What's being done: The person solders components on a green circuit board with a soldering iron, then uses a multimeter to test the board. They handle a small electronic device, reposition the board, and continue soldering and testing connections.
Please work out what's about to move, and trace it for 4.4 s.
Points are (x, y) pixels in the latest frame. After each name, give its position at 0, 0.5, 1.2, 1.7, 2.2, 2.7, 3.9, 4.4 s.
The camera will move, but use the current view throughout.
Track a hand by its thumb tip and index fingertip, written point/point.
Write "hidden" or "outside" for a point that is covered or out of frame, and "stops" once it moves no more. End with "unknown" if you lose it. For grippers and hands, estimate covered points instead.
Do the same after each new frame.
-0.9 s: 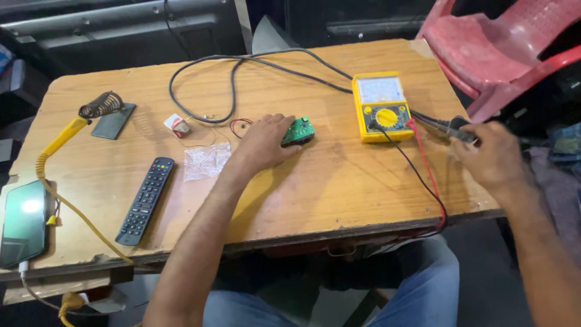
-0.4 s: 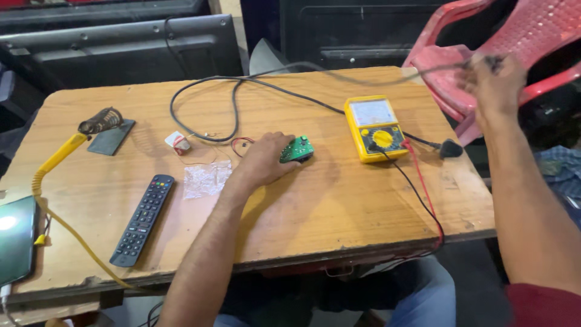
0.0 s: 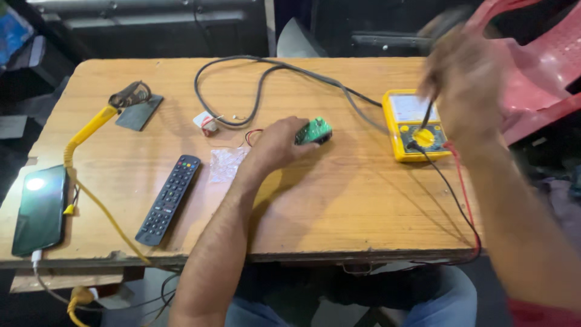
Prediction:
black power cord: (318, 76) (304, 73) (305, 72) (307, 73) (307, 72) (308, 72) (310, 72) (315, 73)
left hand: (314, 148)/(307, 127) (316, 141)/(307, 116) (319, 144)/(311, 112) (326, 144)/(314, 110) (324, 146)/(314, 113) (326, 148)/(318, 115) (324, 156)/(324, 116) (312, 155)/(309, 116)
right hand: (443, 46)/(432, 63) (337, 145)/(331, 151) (341, 153)/(337, 161) (344, 142)/(338, 158) (337, 141)/(332, 153) (341, 144)/(337, 156) (342, 153)/(337, 166) (412, 140)/(410, 141)

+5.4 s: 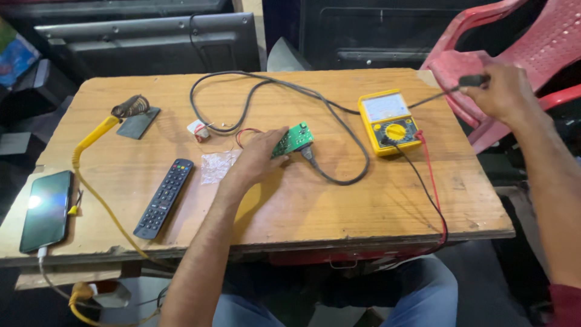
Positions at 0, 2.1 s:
green circuit board: (292, 140) (279, 157)
black power cord: (295, 87) (297, 63)
left hand: (286, 159)/(286, 126) (286, 67)/outside
right hand: (462, 89)/(480, 58) (331, 111)/(334, 108)

